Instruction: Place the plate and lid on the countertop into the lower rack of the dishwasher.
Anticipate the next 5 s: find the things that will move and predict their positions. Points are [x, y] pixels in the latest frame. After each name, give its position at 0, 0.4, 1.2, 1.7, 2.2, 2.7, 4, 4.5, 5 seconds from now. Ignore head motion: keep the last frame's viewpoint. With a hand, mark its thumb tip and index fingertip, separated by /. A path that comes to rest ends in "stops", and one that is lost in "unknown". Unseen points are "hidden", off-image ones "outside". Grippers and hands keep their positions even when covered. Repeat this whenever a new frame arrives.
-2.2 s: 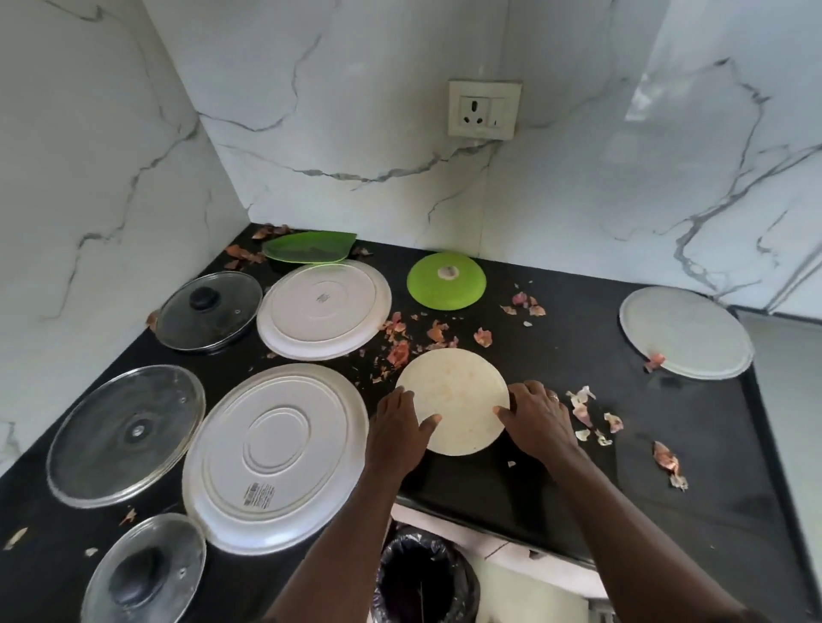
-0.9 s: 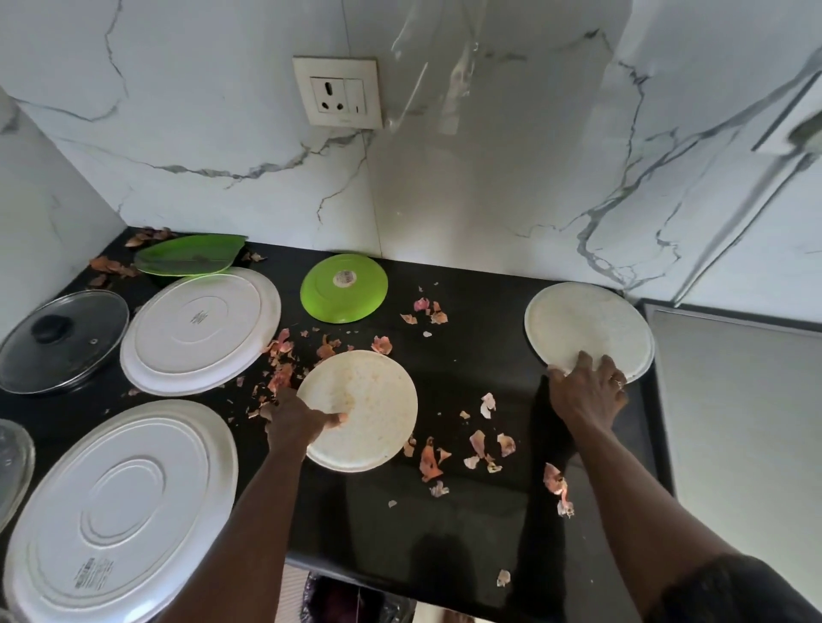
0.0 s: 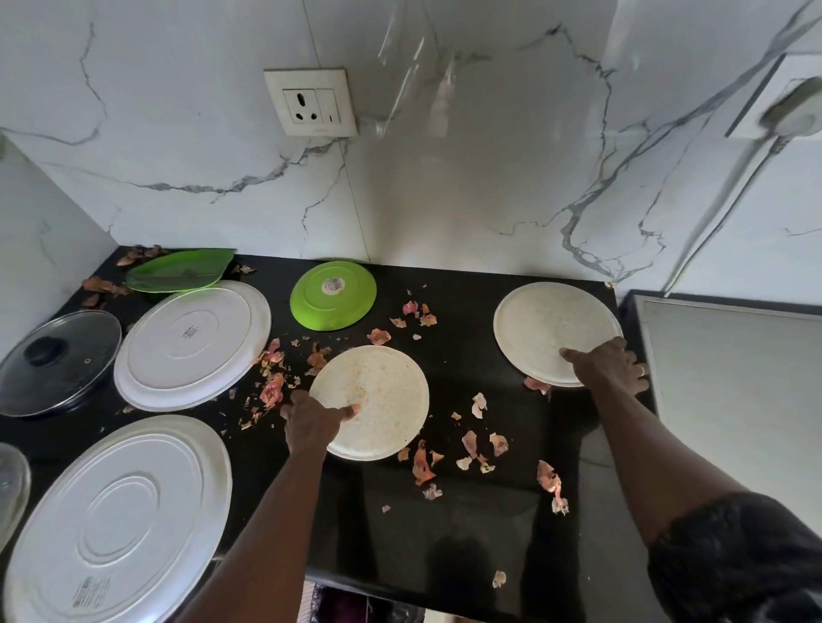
small speckled cream plate: [369, 402] [371, 399] [374, 410] [341, 455] [429, 539] outside outside outside outside
medium off-white plate: [557, 333] [559, 335] [540, 405] [528, 503] outside outside outside outside outside
left hand: [359, 411]/[303, 399] [358, 406]/[307, 397] [326, 426]/[321, 421] [296, 469]/[293, 454] [368, 553]/[369, 520] outside outside outside outside
right hand: [559, 352]/[617, 349] [564, 357]/[624, 345] [570, 445]/[573, 446] [565, 558]/[584, 551] outside outside outside outside outside

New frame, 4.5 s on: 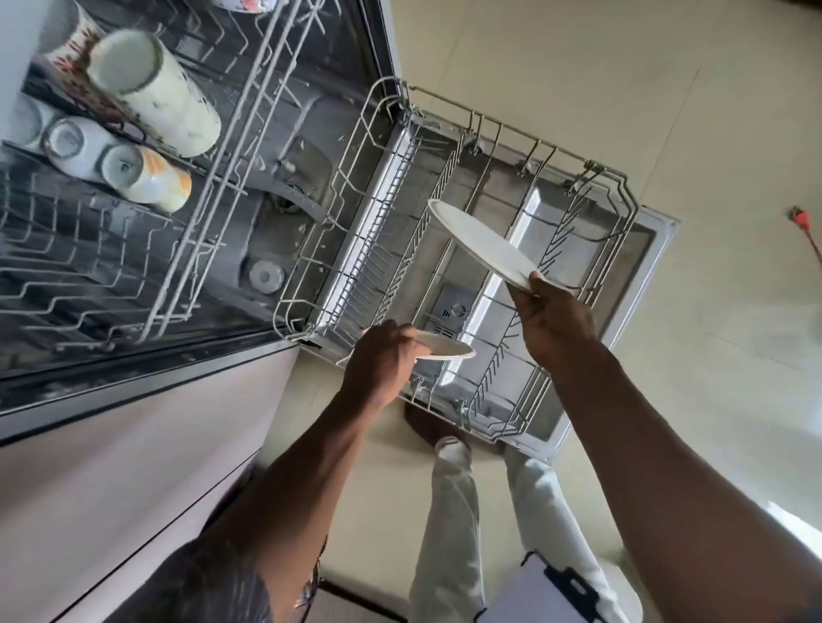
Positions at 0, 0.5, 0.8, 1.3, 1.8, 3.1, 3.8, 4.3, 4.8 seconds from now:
small speckled cream plate: [430, 346] [392, 373] [396, 361] [398, 369] [406, 371] [383, 381] [377, 379] [377, 374] [377, 370]
medium off-white plate: [485, 247] [446, 296] [445, 300] [440, 314] [435, 327] [388, 364] [383, 357] [401, 369] [415, 356]
left hand: [410, 353]/[429, 345] [387, 398]/[399, 398] [385, 374]/[402, 370] [389, 403]/[402, 395] [382, 388]/[383, 387] [379, 391]/[347, 352] [382, 386]/[366, 384] [371, 376]/[372, 377] [331, 359]/[332, 353]
right hand: [524, 280]/[525, 283] [493, 324]/[490, 323] [489, 326]/[490, 326] [482, 338]/[486, 338] [474, 346]/[477, 341] [408, 373]/[386, 352] [403, 381]/[382, 362] [426, 382]/[411, 360] [438, 387]/[434, 368]

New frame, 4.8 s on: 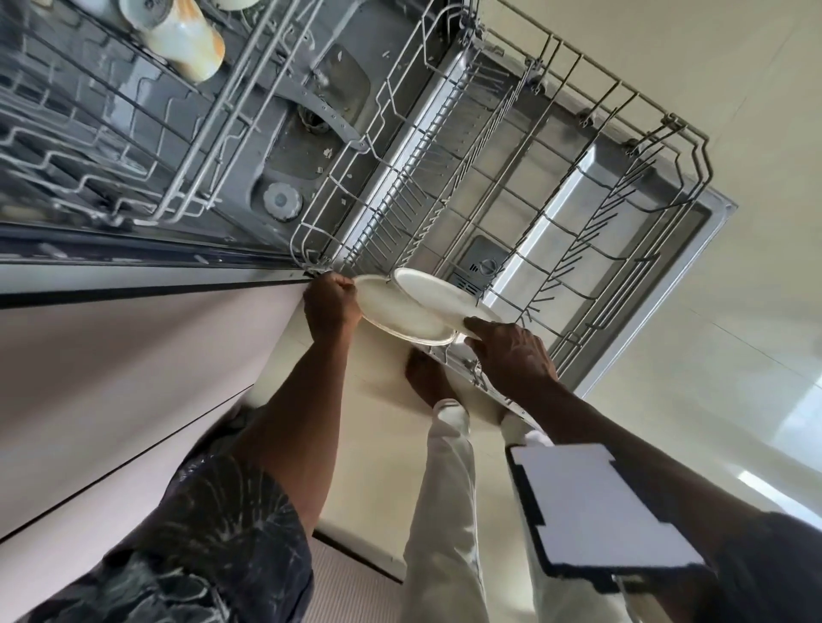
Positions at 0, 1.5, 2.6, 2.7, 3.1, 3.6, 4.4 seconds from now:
small speckled cream plate: [401, 312] [395, 320] [411, 361] [411, 361] [411, 361] hidden hidden
medium off-white plate: [447, 302] [410, 285] [422, 338] [422, 338] [422, 338] hidden hidden
left hand: [352, 294]/[353, 288] [375, 301]/[359, 293] outside unknown
right hand: [469, 338]/[464, 318] [405, 324]/[422, 301] outside/[259, 458] unknown

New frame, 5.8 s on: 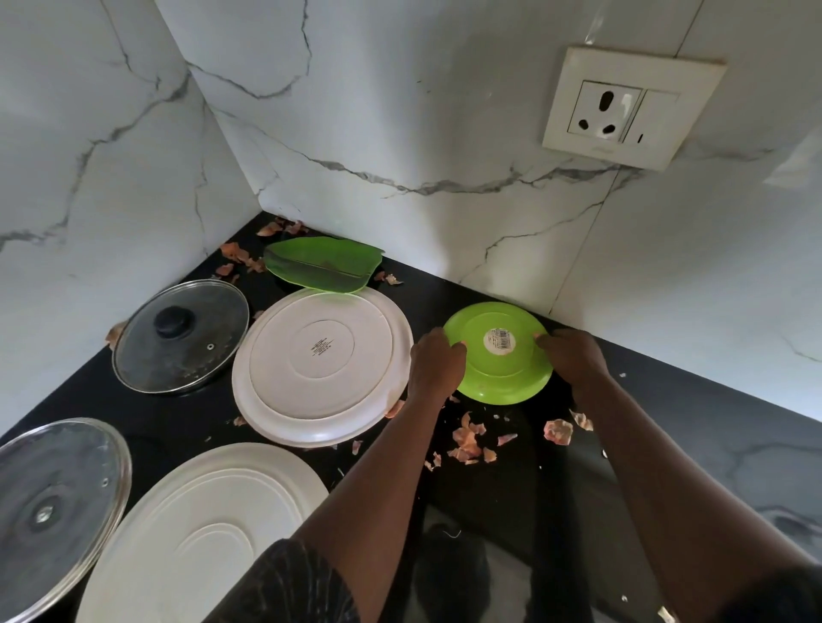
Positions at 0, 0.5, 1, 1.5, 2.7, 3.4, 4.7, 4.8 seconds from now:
small round green plate: [498, 352] [493, 350] [463, 356] [479, 351] outside hidden outside outside
green leaf-shaped plate: [322, 263] [322, 263] [322, 263] [322, 263] outside outside outside outside
left hand: [460, 343]/[449, 341] [452, 349]/[447, 337] [334, 294]/[343, 304] [338, 285]/[333, 289] outside outside outside outside
right hand: [536, 339]/[540, 350] [527, 339]/[527, 327] [495, 381]/[493, 375] [508, 397]/[493, 381] outside unknown

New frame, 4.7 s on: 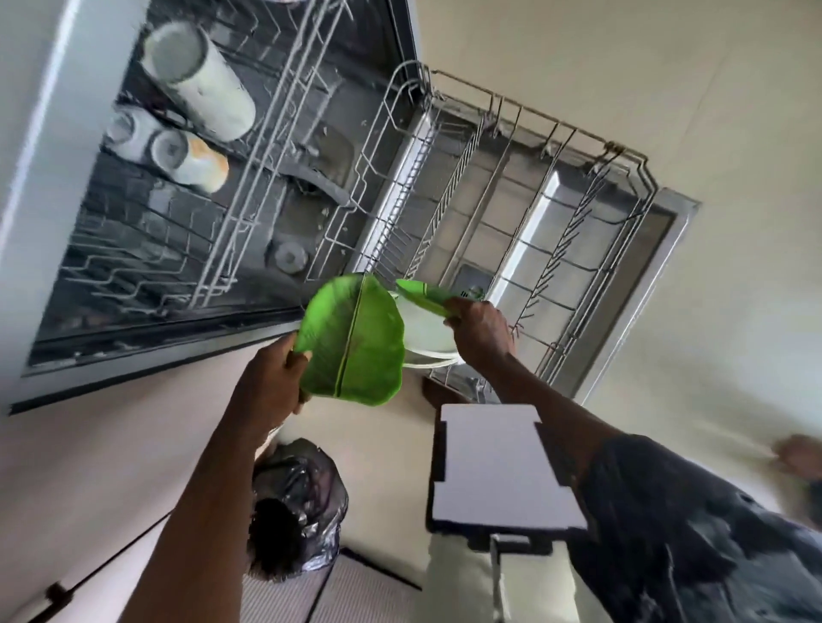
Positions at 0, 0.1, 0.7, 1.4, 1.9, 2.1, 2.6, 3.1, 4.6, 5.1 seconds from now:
small round green plate: [428, 297] [429, 294] [428, 289] [446, 297] stops
green leaf-shaped plate: [351, 338] [347, 332] [345, 309] [375, 268] [470, 239] [491, 231] [464, 246] [449, 273] stops
left hand: [304, 354]/[315, 359] [301, 347]/[312, 353] [301, 322]/[309, 323] [329, 278]/[331, 266] [414, 230]/[417, 204] [434, 200]/[447, 177] [416, 226]/[401, 210] [399, 263]/[390, 255] [408, 258]/[391, 281] outside
right hand: [452, 317]/[438, 304] [446, 316]/[436, 305] [444, 312]/[438, 302] [472, 307]/[463, 292] [535, 224]/[561, 195] [565, 237]/[573, 204] [519, 282]/[517, 281] [499, 297]/[497, 303] [495, 282]/[510, 269] [508, 606]/[497, 456]

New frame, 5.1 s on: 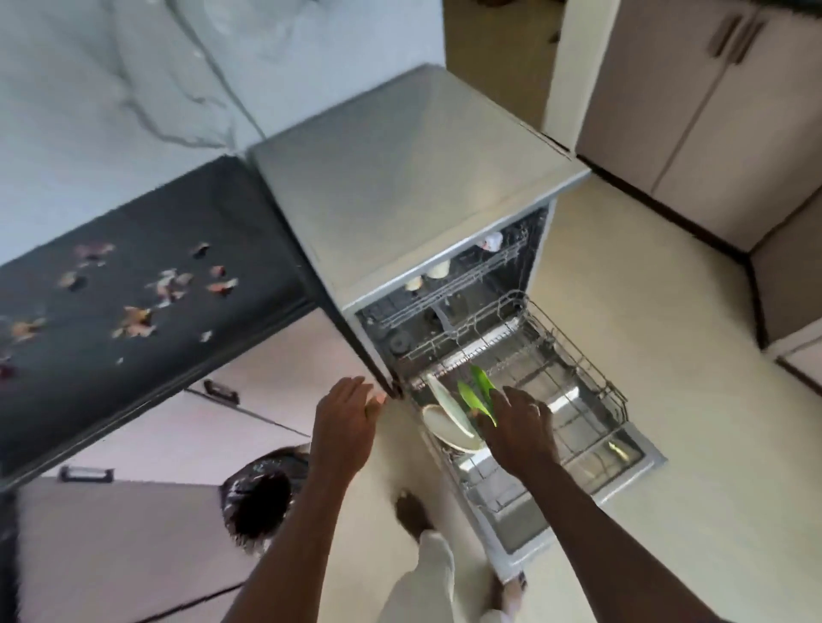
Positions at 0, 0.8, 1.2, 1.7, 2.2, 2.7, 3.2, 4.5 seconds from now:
left hand: [374, 396]/[373, 393] outside outside outside outside outside [31, 533]/outside outside
right hand: [478, 407]/[490, 392] [108, 447]/[133, 416] outside outside outside outside outside [49, 349]/[67, 343]

